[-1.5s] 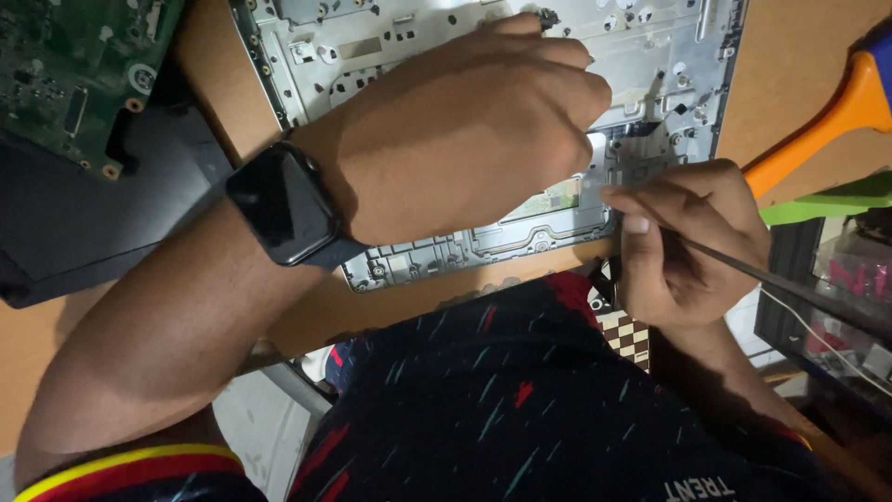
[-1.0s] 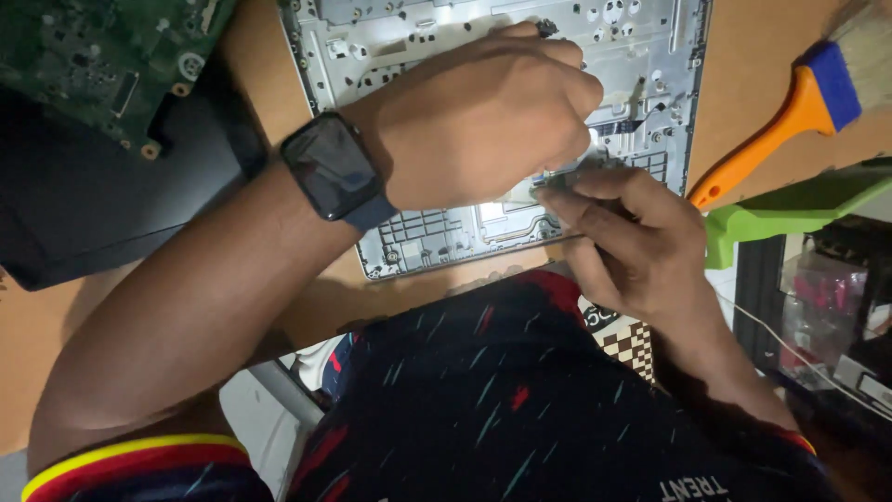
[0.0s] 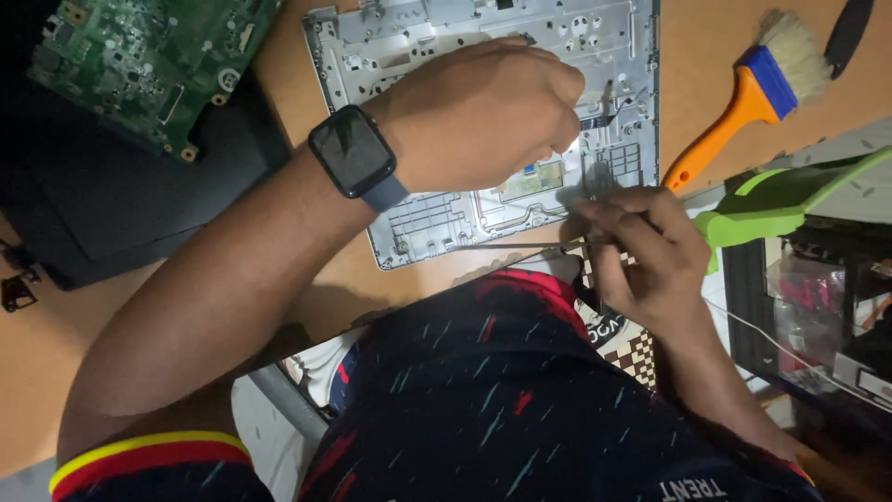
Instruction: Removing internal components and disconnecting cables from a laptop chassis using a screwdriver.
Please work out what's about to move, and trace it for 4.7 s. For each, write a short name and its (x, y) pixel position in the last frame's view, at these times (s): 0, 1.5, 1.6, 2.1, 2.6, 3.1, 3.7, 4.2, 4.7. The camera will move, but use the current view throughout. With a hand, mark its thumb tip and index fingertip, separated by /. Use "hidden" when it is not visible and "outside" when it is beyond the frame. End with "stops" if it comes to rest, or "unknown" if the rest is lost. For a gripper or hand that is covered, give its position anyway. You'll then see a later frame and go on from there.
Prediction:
thin black screwdriver: (551, 245) (621, 69) (663, 111) (789, 93) hidden hidden hidden (868, 105) outside
left hand: (524, 126)/(519, 157) (518, 207)/(524, 159) (517, 196)/(515, 146) (498, 180)/(518, 159) (552, 228)/(544, 169) (520, 234)/(518, 208) (410, 292)/(407, 276) (395, 300)/(393, 279) (414, 300)/(405, 271)
right hand: (611, 225)/(585, 205) (654, 136)/(662, 117) (679, 128)/(686, 116) (745, 93)/(737, 84) (748, 108)/(744, 94) (768, 97)/(765, 75) (775, 95)/(769, 71) (815, 129)/(838, 86) outside

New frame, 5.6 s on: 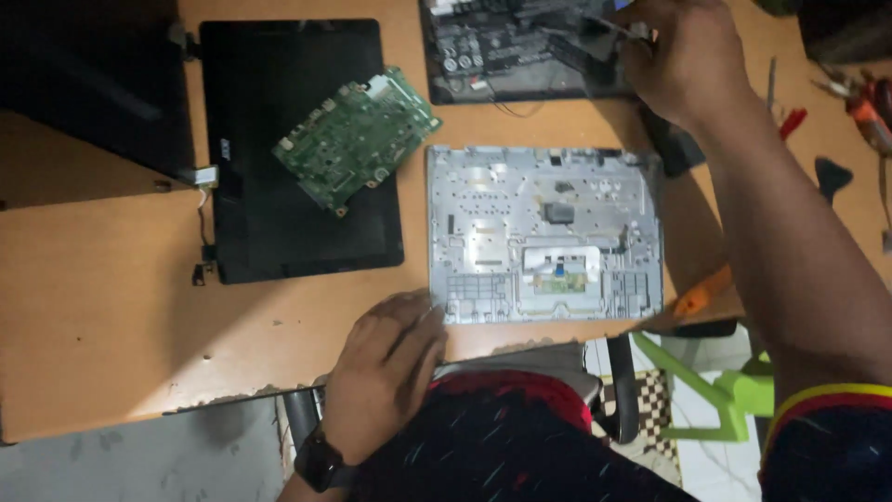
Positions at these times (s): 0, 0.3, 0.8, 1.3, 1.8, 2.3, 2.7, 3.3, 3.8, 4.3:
thin black screwdriver: (616, 28) (561, 13) (634, 54) (710, 112) (731, 300) (726, 315) (716, 305) hidden hidden (713, 315)
black wired laptop speaker: hidden (474, 10) (476, 11) (461, 127) (442, 279) (428, 287) stops
black wired laptop speaker: (569, 50) (569, 50) (602, 34) (665, 138) (662, 258) (673, 256) (660, 252) (672, 252) (670, 249) (664, 254)
left hand: (439, 346)/(443, 316) (401, 290)/(405, 259) (459, 40)/(447, 15) unknown
right hand: (634, 46)/(618, 26) (600, 26)/(597, 11) (634, 58)/(638, 45) (665, 100)/(686, 114) (670, 284)/(680, 282) (679, 290)/(688, 284) (669, 285)/(676, 278) (679, 283)/(670, 283) (675, 282)/(669, 278) (670, 288)/(678, 282)

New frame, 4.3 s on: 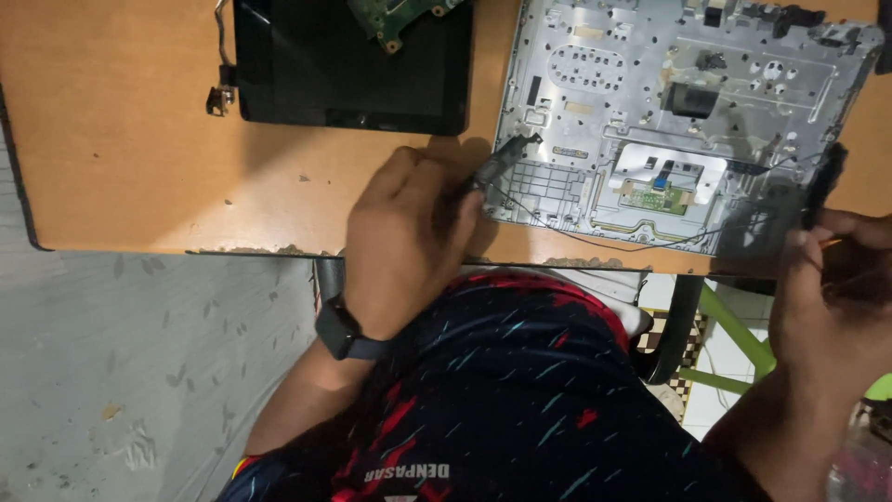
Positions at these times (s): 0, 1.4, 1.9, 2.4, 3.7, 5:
thin black screwdriver: (853, 279) (619, 286) (654, 292) (734, 291) outside (753, 243)
black wired laptop speaker: (496, 167) (623, 148) (673, 55) (778, 113) outside (797, 220)
black wired laptop speaker: (824, 185) (703, 216) (684, 256) (603, 224) (579, 206) (527, 188)
left hand: (471, 194)/(458, 182) (581, 160)/(556, 134) (620, 35)/(614, 2) outside/(715, 34) (541, 198)/(563, 176) (494, 150)/(532, 134)
right hand: (805, 233)/(821, 227) (765, 242)/(662, 226) (676, 276)/(674, 225) (739, 217)/(756, 205) outside (778, 242)/(820, 227)

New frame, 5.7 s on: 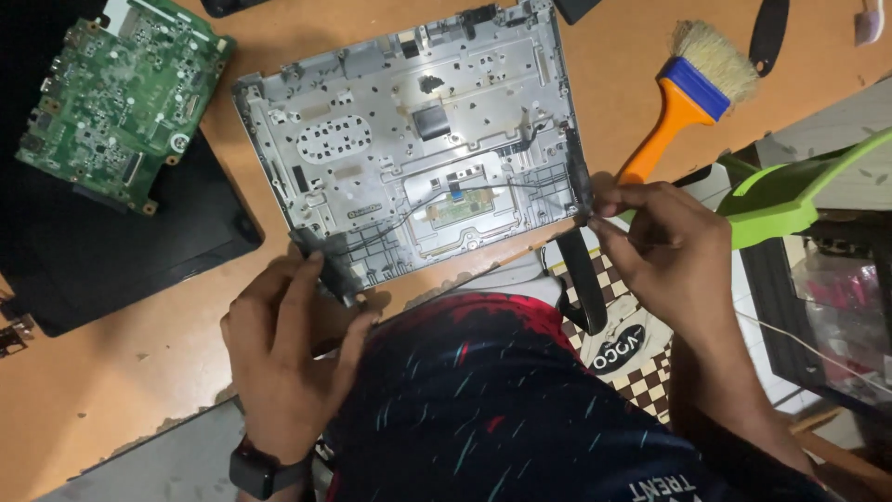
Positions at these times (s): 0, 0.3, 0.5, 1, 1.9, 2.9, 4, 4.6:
thin black screwdriver: (574, 215) (585, 225) (583, 232) (578, 227) (578, 273) (538, 191) (485, 387) (475, 372)
black wired laptop speaker: (578, 174) (579, 172) (578, 169) (576, 162) (575, 163) (568, 160) (536, 186) (536, 186)
black wired laptop speaker: (326, 269) (327, 268) (326, 267) (324, 266) (323, 263) (319, 263) (289, 259) (290, 253)
left hand: (373, 317)/(318, 262) (365, 311)/(317, 262) (363, 311)/(321, 267) (363, 312)/(324, 270) (355, 310)/(326, 269) (353, 310)/(325, 268) (344, 312)/(307, 282) (337, 307)/(309, 282)
right hand: (595, 222)/(603, 204) (589, 227)/(600, 200) (586, 218)/(604, 201) (584, 211)/(599, 206) (586, 228)/(582, 211) (592, 174)/(575, 142) (470, 312)/(446, 295) (457, 306)/(438, 296)

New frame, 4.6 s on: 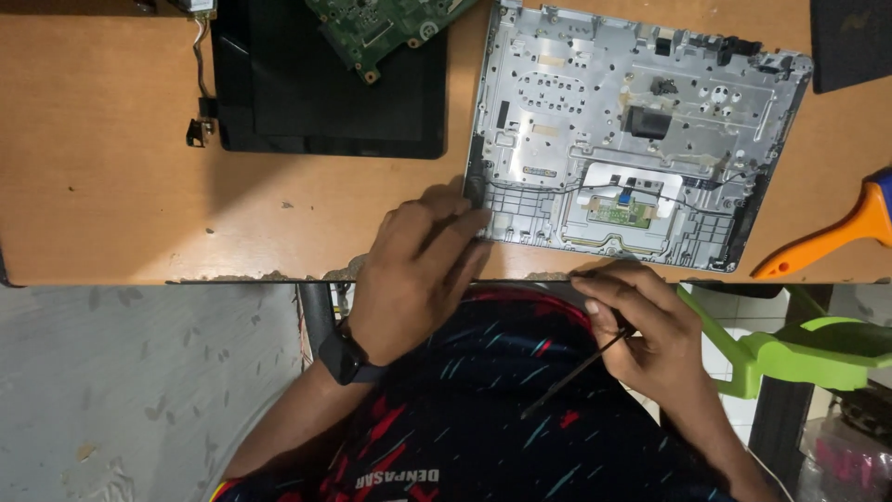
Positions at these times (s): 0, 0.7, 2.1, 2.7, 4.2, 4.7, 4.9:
thin black screwdriver: (583, 367) (587, 370) (597, 371) (606, 378) (650, 381) (655, 380) (657, 379)
left hand: (483, 248)/(481, 213) (480, 243)/(478, 227) (484, 194)/(486, 146) (421, 232)/(426, 205) (473, 245)/(473, 208) (465, 237)/(464, 204) (466, 214)/(460, 173)

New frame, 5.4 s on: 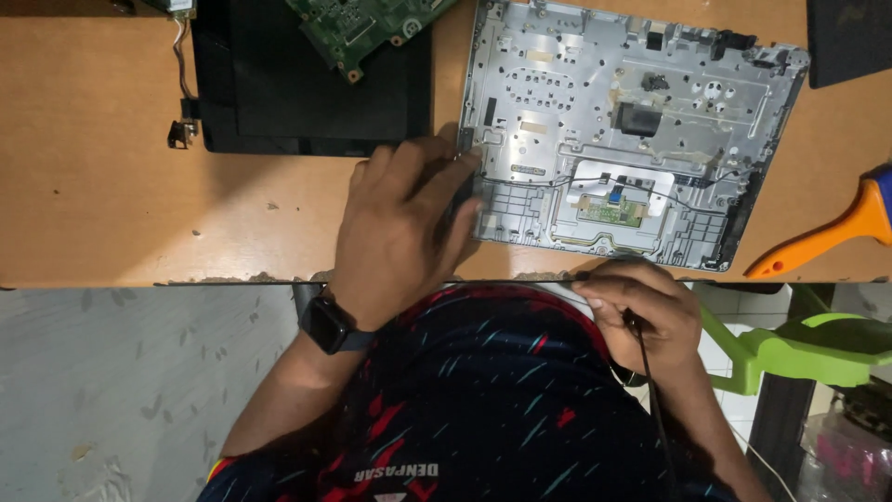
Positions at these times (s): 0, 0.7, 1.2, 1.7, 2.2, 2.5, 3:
thin black screwdriver: (649, 379) (649, 389) (714, 366) (580, 179) (552, 177) (548, 190) (535, 229)
left hand: (478, 204)/(474, 153) (482, 216)/(468, 158) (476, 219)/(465, 159) stops
right hand: (586, 286)/(579, 283) (586, 288)/(576, 284) (618, 304)/(610, 292) (590, 200)/(588, 171) (564, 193)/(570, 176) (564, 198)/(573, 176) (563, 206)/(561, 190)

